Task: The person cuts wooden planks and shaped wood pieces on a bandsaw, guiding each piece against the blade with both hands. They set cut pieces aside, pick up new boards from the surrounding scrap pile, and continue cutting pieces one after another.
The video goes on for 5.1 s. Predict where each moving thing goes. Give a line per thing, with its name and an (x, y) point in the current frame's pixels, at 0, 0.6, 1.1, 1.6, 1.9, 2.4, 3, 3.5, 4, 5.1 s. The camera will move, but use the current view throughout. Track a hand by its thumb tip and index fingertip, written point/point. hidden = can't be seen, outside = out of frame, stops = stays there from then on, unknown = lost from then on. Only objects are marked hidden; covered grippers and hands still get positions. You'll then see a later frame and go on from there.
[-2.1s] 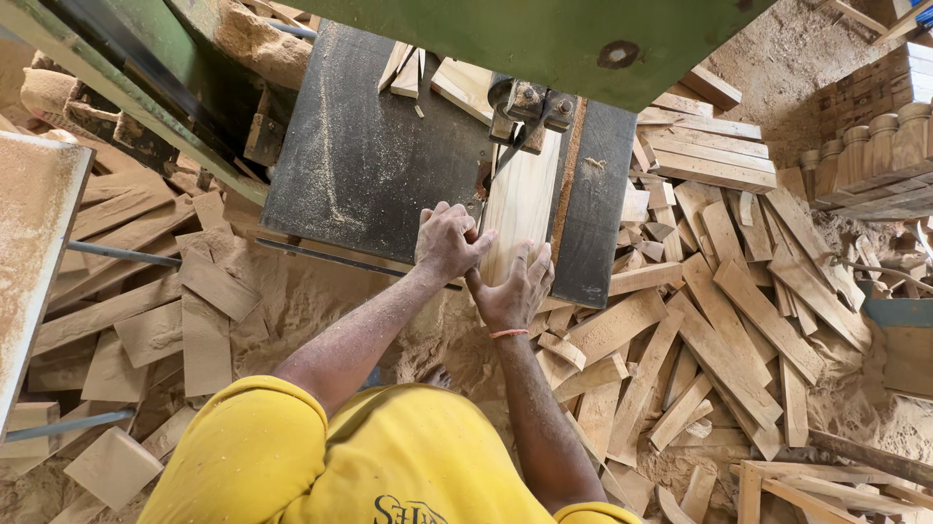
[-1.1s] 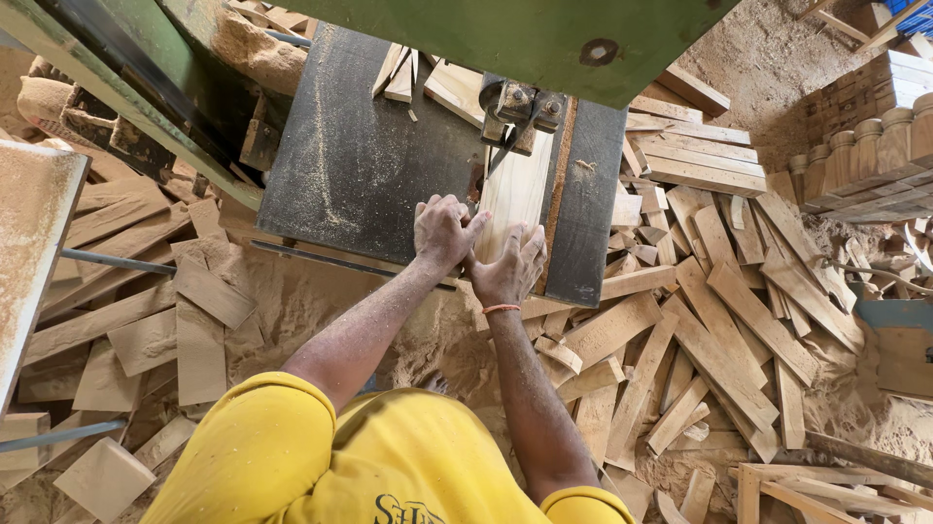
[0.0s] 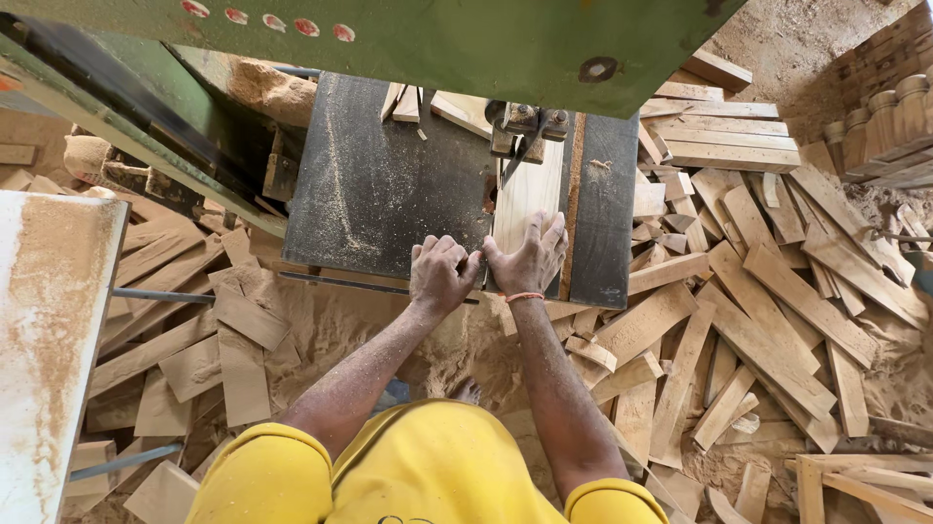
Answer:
pale wooden plank: (532, 166) (532, 160) (533, 147) (533, 161) (531, 163) (528, 167) (526, 172) (529, 160) (560, 137) (485, 356)
left hand: (477, 255)/(462, 266) (480, 258)/(463, 267) (478, 255)/(461, 266) (495, 241)/(486, 232) (492, 234)/(487, 231) (492, 221)/(487, 218) (490, 204)/(486, 201) (491, 187)/(490, 183) (412, 228)/(410, 222) (488, 296)/(463, 245)
right hand: (488, 242)/(544, 210) (489, 230)/(542, 202) (487, 219)/(545, 194) (535, 242)/(554, 226) (532, 238)/(551, 223) (531, 227)/(551, 212) (528, 209)/(548, 196) (528, 193)/(549, 179) (560, 168)/(582, 158) (498, 474)/(519, 436)

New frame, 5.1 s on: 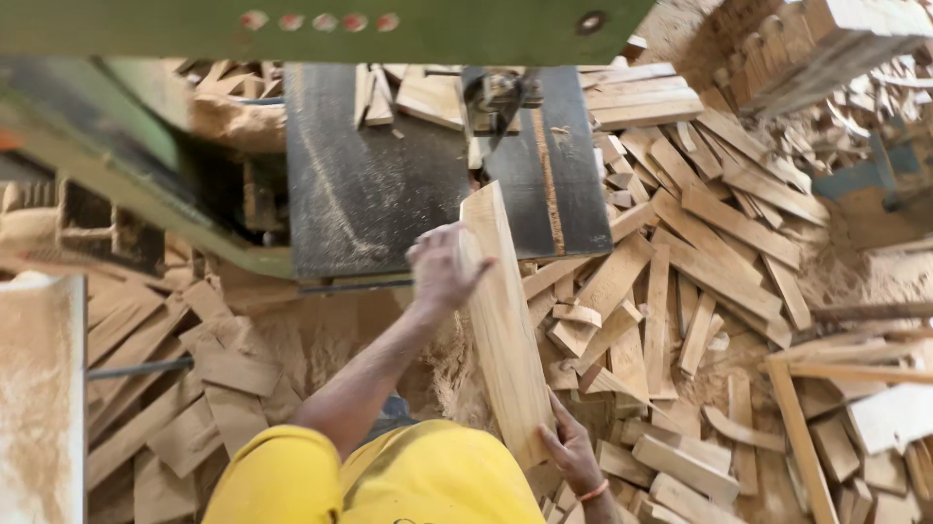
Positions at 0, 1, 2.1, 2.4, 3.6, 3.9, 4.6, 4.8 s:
pale wooden plank: (504, 320) (413, 298) (419, 298) (426, 304) (483, 300) (492, 299) (501, 295) (499, 291)
left hand: (496, 262)/(461, 223) (462, 261)/(440, 190) (468, 259)/(443, 191) (475, 261)/(442, 194) (453, 222)/(438, 192) stops
right hand: (543, 424)/(550, 387) (399, 399)/(431, 337) (417, 402)/(442, 342) (436, 405)/(453, 354) (529, 384)/(530, 365) (545, 377)/(545, 359) (556, 373)/(556, 358) (557, 370)/(555, 354)

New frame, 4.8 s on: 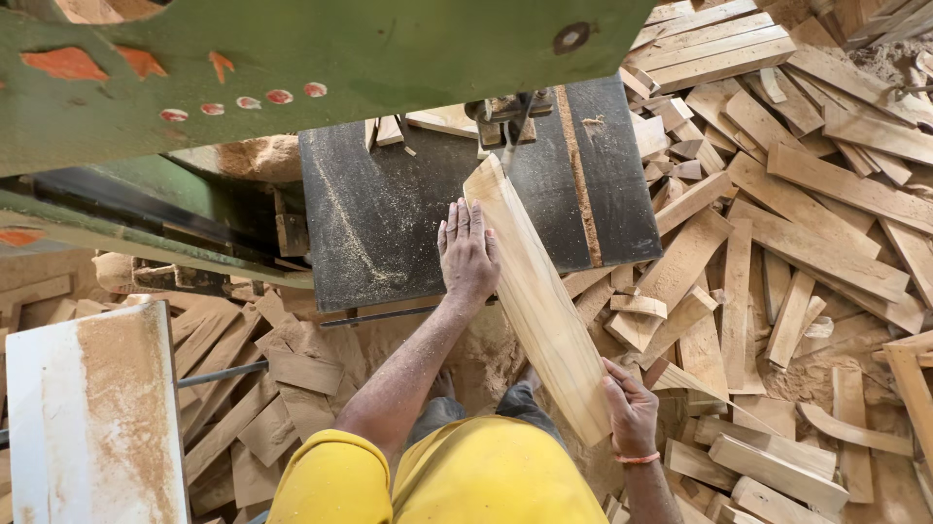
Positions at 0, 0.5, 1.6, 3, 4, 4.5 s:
pale wooden plank: (538, 298) (547, 300) (537, 280) (534, 274) (519, 268) (525, 268)
left hand: (487, 230)/(469, 201) (493, 237)/(474, 209) (487, 209)/(473, 180) (487, 199)/(473, 170) (481, 182)/(471, 155) (483, 187)/(473, 161)
right hand: (608, 381)/(606, 363) (619, 376)/(615, 361) (606, 358)/(603, 341) (597, 358)/(594, 336) (573, 357)/(573, 332) (582, 353)/(579, 331)

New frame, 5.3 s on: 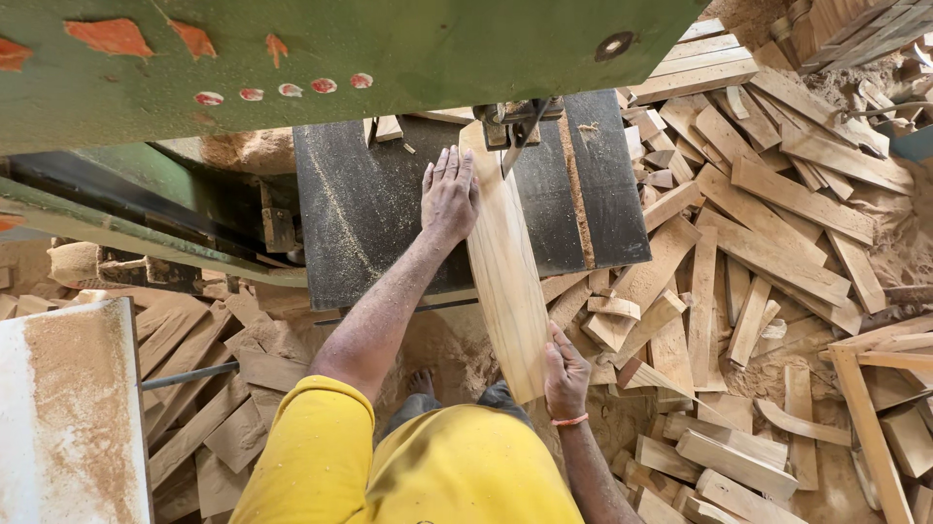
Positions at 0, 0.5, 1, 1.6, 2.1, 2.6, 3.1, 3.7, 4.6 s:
pale wooden plank: (504, 262) (495, 258) (488, 241) (473, 241) (465, 238) (458, 226) (467, 222) (508, 274) (493, 215)
left hand: (470, 177)/(464, 148) (472, 167)/(467, 137) (472, 176)/(453, 144) (481, 221)/(457, 183) (475, 218)/(457, 176) (476, 194)/(461, 154) (479, 193)/(462, 155) (499, 283)/(468, 242) (486, 232)/(441, 191)
right hand: (551, 347)/(552, 326) (531, 344)/(536, 318) (516, 331)/(525, 301) (486, 328)/(500, 294) (466, 325)/(484, 285) (456, 301)/(477, 264) (473, 301)/(489, 267) (575, 360)/(568, 337) (533, 335)/(577, 283)

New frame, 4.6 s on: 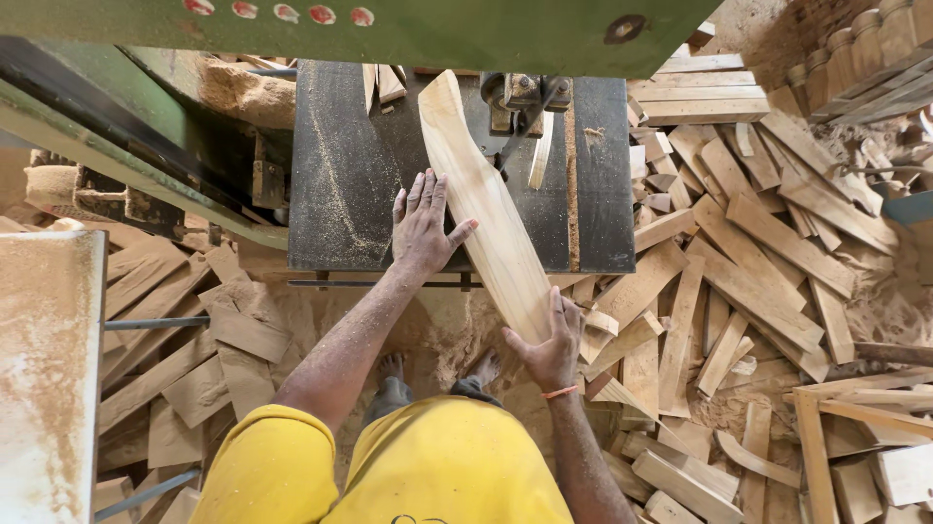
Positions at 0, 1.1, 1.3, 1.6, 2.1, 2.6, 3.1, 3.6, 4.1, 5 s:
pale wooden plank: (485, 208) (488, 215) (487, 215) (488, 211) (485, 195) (485, 190) (480, 263) (512, 250) (523, 210) (522, 202)
left hand: (476, 223)/(437, 175) (474, 214)/(438, 167) (471, 209)/(435, 163) (468, 199)/(435, 153) (471, 179)/(444, 129) (475, 176)/(447, 127) (419, 297)/(423, 211) (488, 347)/(457, 291) (519, 317)/(473, 267) (515, 304)/(469, 254)
right hand: (506, 333)/(558, 288) (507, 322)/(559, 277) (502, 318)/(554, 275) (491, 310)/(546, 272) (474, 295)/(532, 262) (474, 297)/(529, 262) (586, 304)/(589, 264) (523, 274)/(558, 242) (533, 230)/(558, 200) (529, 222)/(554, 193)

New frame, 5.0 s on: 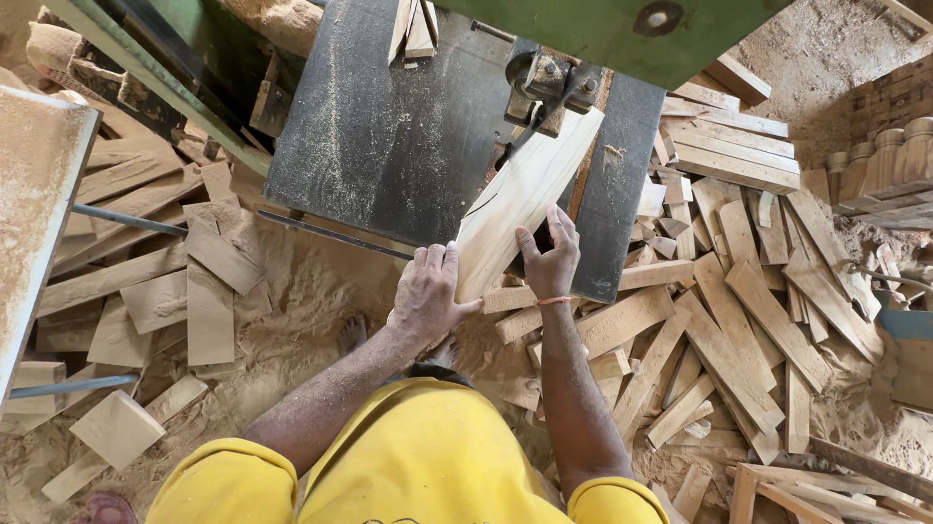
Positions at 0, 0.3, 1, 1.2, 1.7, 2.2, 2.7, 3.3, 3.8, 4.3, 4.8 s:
pale wooden plank: (518, 207) (520, 200) (520, 194) (521, 195) (517, 196) (514, 196) (514, 197) (518, 190) (543, 257) (505, 333) (485, 327)
left hand: (480, 306)/(449, 243) (486, 306)/(451, 243) (503, 294)/(461, 234) (506, 295)/(462, 234) (502, 304)/(466, 238) (512, 294)/(471, 232) (510, 287)/(468, 225) (509, 281)/(469, 221) (496, 341)/(499, 308) (530, 357)/(557, 323) (516, 335)/(527, 310)
right hand: (520, 229)/(553, 207) (523, 224)/(555, 203) (532, 211)/(558, 186) (534, 208)/(560, 183) (533, 210)/(556, 186) (535, 199)/(557, 176) (534, 192)/(557, 169) (533, 188)/(559, 164) (509, 345)/(515, 331) (475, 436)/(483, 412) (456, 417)/(483, 396)

